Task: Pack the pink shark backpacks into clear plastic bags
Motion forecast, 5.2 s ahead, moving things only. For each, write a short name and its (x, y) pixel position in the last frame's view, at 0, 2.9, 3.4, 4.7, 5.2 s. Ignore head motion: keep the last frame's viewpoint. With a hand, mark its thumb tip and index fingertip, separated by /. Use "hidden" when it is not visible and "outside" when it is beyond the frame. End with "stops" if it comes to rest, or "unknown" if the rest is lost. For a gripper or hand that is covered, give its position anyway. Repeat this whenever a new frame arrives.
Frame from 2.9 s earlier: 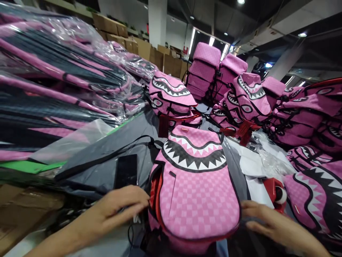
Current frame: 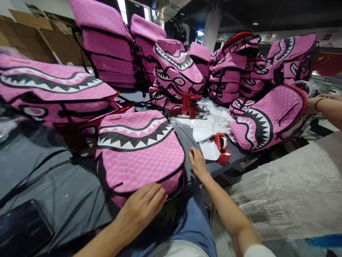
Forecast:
pink shark backpack: (140, 153) (133, 157) stops
white wrapping sheet: (209, 150) (207, 148) (203, 152) (126, 232) (136, 229)
right hand: (188, 154)/(187, 153) (204, 154)/(206, 159) (209, 144)/(210, 148) (158, 205)/(158, 205) (162, 206)/(160, 205)

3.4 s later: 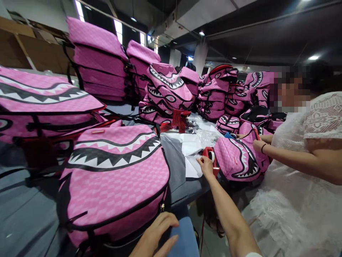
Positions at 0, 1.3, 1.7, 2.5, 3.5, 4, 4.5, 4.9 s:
white wrapping sheet: (192, 167) outside outside (148, 224) (138, 237) (123, 220) (126, 233) (133, 227)
right hand: (198, 159)/(199, 163) (141, 233)/(140, 234) (146, 234)/(144, 233) (166, 200)/(171, 198) (156, 221)/(155, 215) (145, 210)/(150, 201) (147, 219)/(150, 215) (159, 201)/(153, 208)

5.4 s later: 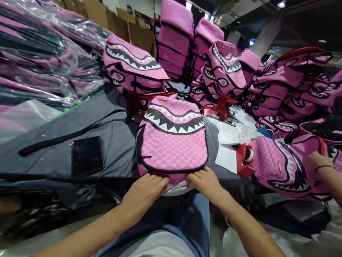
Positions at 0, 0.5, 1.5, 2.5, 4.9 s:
white wrapping sheet: (177, 189) (182, 189) (189, 190) (188, 183) hidden
left hand: (168, 183)/(167, 184) (169, 185)/(170, 193) (181, 190)/(177, 194) (181, 190)/(174, 193) unknown
right hand: (188, 180)/(189, 180) (187, 180)/(190, 178) (197, 185)/(200, 186) (203, 173)/(203, 174) (230, 170)/(225, 180)

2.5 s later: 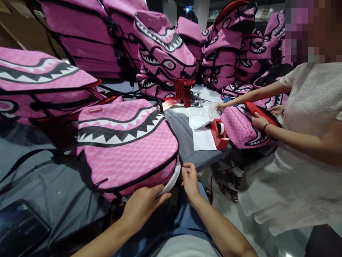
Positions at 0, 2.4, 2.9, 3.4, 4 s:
right hand: (182, 165)/(183, 166) (205, 150)/(205, 160) (172, 198)/(173, 202) (160, 192)/(167, 192) (179, 187)/(176, 190)

